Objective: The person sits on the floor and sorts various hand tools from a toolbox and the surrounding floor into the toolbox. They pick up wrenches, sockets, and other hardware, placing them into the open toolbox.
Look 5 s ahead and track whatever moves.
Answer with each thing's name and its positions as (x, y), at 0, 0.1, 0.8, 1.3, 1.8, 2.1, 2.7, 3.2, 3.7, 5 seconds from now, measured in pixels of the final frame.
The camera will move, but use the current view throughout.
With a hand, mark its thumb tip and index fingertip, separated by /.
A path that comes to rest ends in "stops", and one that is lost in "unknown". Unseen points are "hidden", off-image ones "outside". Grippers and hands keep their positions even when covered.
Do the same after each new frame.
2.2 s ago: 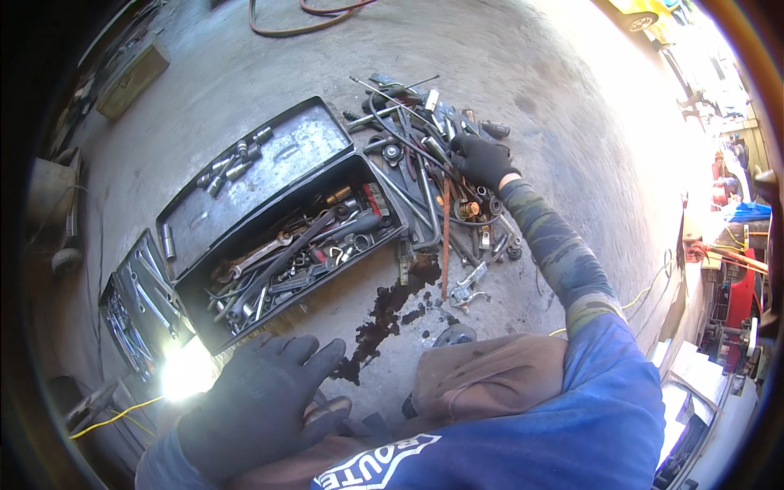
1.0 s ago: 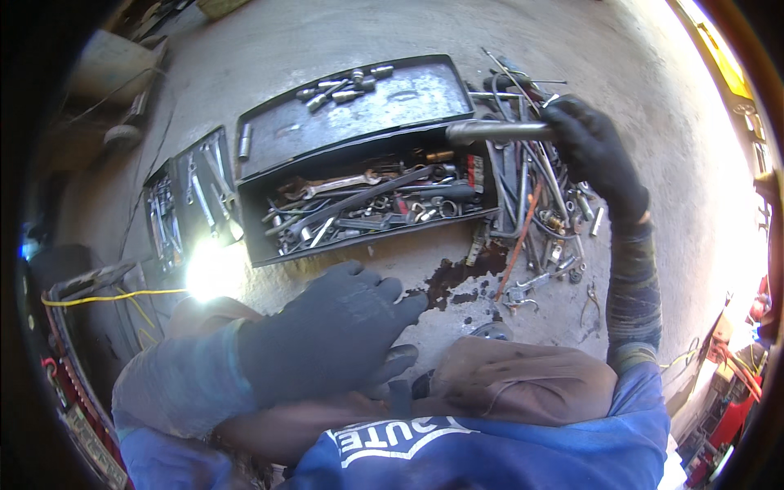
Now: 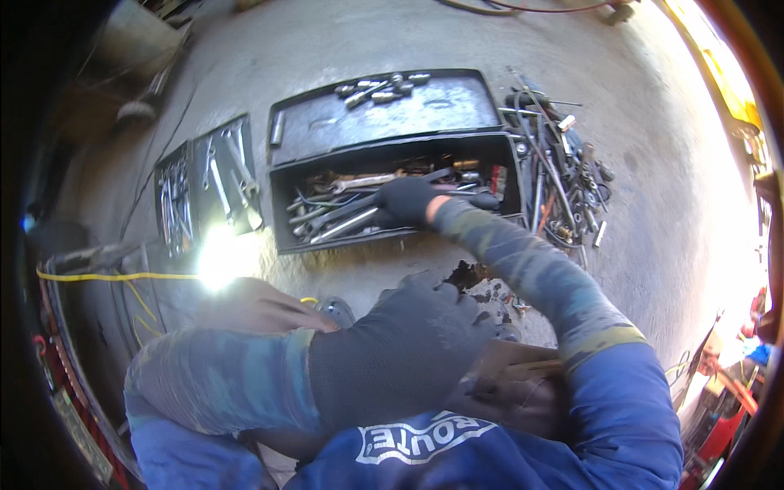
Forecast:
dark-handled screwdriver: hidden hidden hidden hidden hidden hidden hidden (495, 142) (414, 171) hidden
left hand: (458, 378)/(474, 323) (455, 378)/(471, 323) (448, 368)/(460, 309) (451, 360)/(472, 308) (451, 369)/(467, 313) (438, 375)/(452, 316) (445, 362)/(459, 304) (452, 364)/(471, 306) (460, 380)/(472, 321) (453, 372)/(462, 311)
right hand: (384, 219)/(384, 211) (379, 218)/(380, 210) (549, 197)/(554, 192) (506, 148)/(500, 129) (425, 187)/(412, 165) (411, 193)/(410, 184) (556, 140)/(558, 127) (526, 116)/(521, 115) (493, 159)/(486, 140) (561, 135)/(564, 134)

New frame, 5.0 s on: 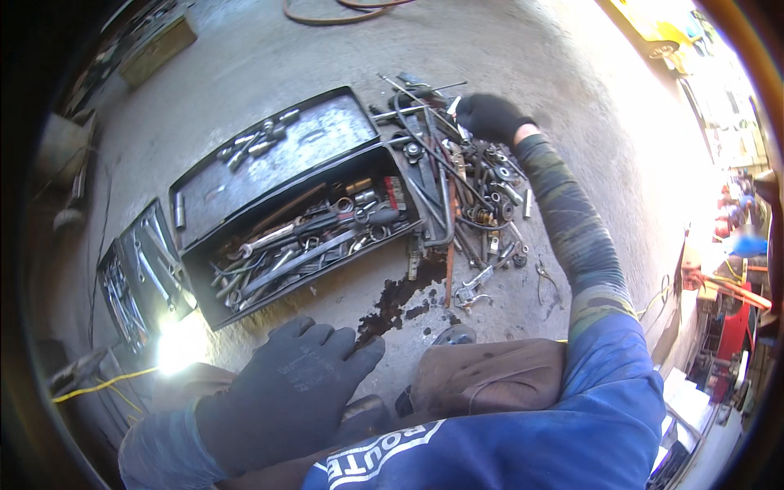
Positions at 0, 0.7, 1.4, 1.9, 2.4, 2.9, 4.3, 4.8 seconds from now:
L-shaped socket wrench: hidden hidden hidden hidden hidden (497, 84) (331, 213) (331, 213)
left hand: (378, 409)/(370, 348) (377, 392)/(378, 334) (377, 404)/(373, 343) (374, 399)/(372, 340) (381, 398)/(378, 335) (389, 415)/(385, 352) (371, 408)/(370, 347) (375, 396)/(376, 338)
right hand: (452, 121)/(457, 117) (422, 110)/(424, 108) (385, 157)/(374, 146) (426, 165)/(443, 160) (435, 153)/(444, 151) (476, 39)/(455, 41) (415, 122)/(424, 116) (446, 51)/(437, 54)

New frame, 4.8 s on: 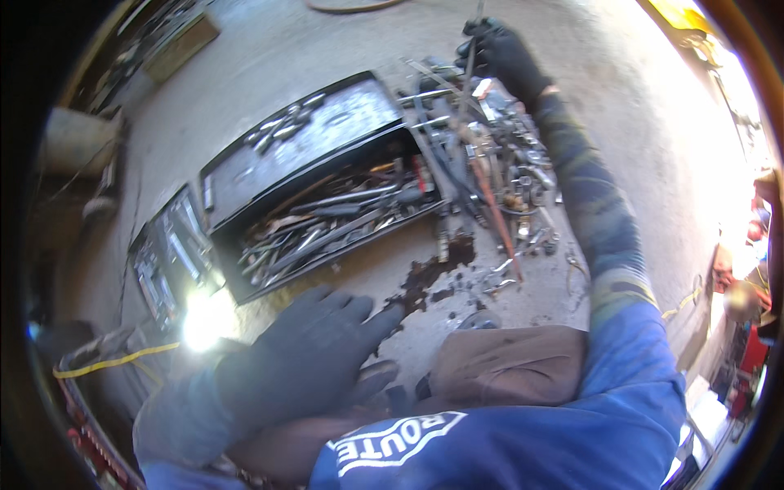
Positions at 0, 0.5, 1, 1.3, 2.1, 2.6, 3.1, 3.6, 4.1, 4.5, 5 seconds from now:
long thin steel rod: (470, 64) (411, 135) (351, 220) stops
locking pliers: hidden hidden (479, 141) (479, 141) (483, 141) (384, 80) (263, 254) stops
left hand: (385, 374)/(392, 316) (397, 377)/(403, 319) (373, 403)/(378, 338) (381, 377)/(381, 318) (394, 375)/(402, 318) (401, 387)/(400, 330) (397, 392)/(392, 345) (385, 396)/(388, 349) (390, 398)/(389, 337) (372, 397)/(375, 332) (390, 379)/(396, 317)
right hand: (466, 33)/(458, 36) (271, 245)/(272, 235) (492, 150)/(502, 149) (473, 164)/(493, 166) (489, 173)/(495, 171) (422, 98)/(414, 96) (323, 179)/(332, 173) (307, 243)/(303, 232) (282, 249)/(272, 235) (481, 154)/(485, 148) (453, 125)/(448, 118)

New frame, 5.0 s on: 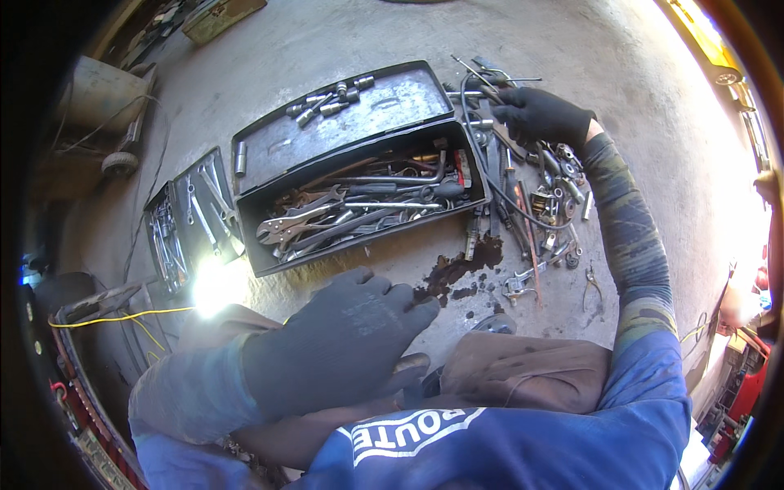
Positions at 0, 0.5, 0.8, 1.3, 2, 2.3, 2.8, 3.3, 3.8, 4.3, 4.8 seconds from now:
curved rusty metal bar: (503, 127) (503, 127) (503, 127) (501, 112) (615, 160) stops
chrome socket extension: hidden hidden hidden hidden (476, 129) (482, 129) (456, 136) (399, 168) (425, 183) stops
left hand: (415, 368)/(429, 307) (396, 381)/(411, 315) (397, 375)/(409, 312) (395, 354)/(404, 292) (406, 352)/(414, 292) (396, 346)/(397, 286) (404, 358)/(420, 294) (412, 361)/(427, 300) (396, 355)/(404, 292) (406, 353)/(410, 292) (416, 355)/(425, 298)
right hand: (500, 127)/(494, 120) (429, 137)/(421, 132) (502, 133)/(504, 132) (524, 107)/(525, 104) (508, 127)/(500, 113) (496, 129)/(493, 125) (485, 137)/(468, 119) (413, 179)/(409, 166) (430, 147)/(431, 144) (533, 145)/(535, 145) (386, 169)/(382, 163)

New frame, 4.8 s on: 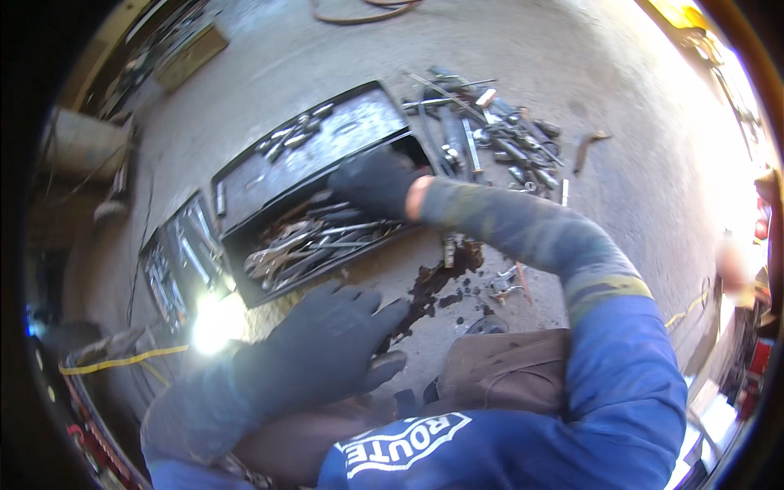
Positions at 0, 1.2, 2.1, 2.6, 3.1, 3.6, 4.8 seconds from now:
open-end wrench: (328, 200) (349, 214) stops
long dark flat bar: hidden (507, 228) (370, 63) (378, 178) (345, 182) hidden hidden
left hand: (397, 365)/(400, 310) (376, 375)/(380, 313) (413, 398)/(414, 340) (402, 388)/(395, 329) (399, 402)/(396, 332) (374, 366)/(377, 310) (392, 375)/(391, 316)
right hand: (353, 191)/(350, 187) (479, 181)/(481, 173) (446, 96)/(430, 67) (329, 211)/(316, 203) (364, 188)/(365, 182) (501, 102)/(504, 94) (335, 210)/(324, 194)

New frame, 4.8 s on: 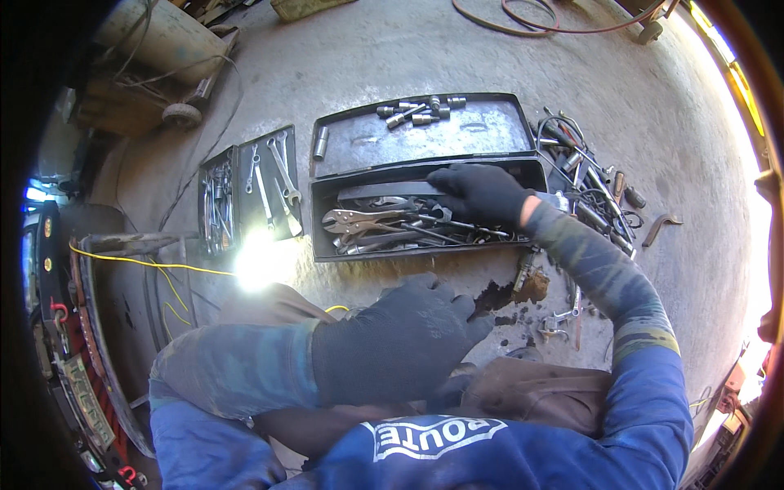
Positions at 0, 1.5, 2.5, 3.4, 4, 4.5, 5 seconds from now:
wide gray flat bar: (414, 189) (400, 193) (402, 199) hidden hidden hidden hidden
gray metal pipe: hidden hidden hidden hidden (620, 132) (407, 191) (349, 200)
left hand: (462, 375)/(479, 320) (458, 385)/(473, 327) (457, 393)/(476, 331) (445, 368)/(459, 308) (453, 369)/(473, 314) (462, 374)/(479, 320) (456, 374)/(478, 315)
right hand: (441, 199)/(433, 180) (449, 201)/(442, 188) (458, 205)/(446, 188) (600, 201)/(602, 187) (651, 178)/(645, 169) (454, 194)/(450, 186) (378, 203)/(381, 199)

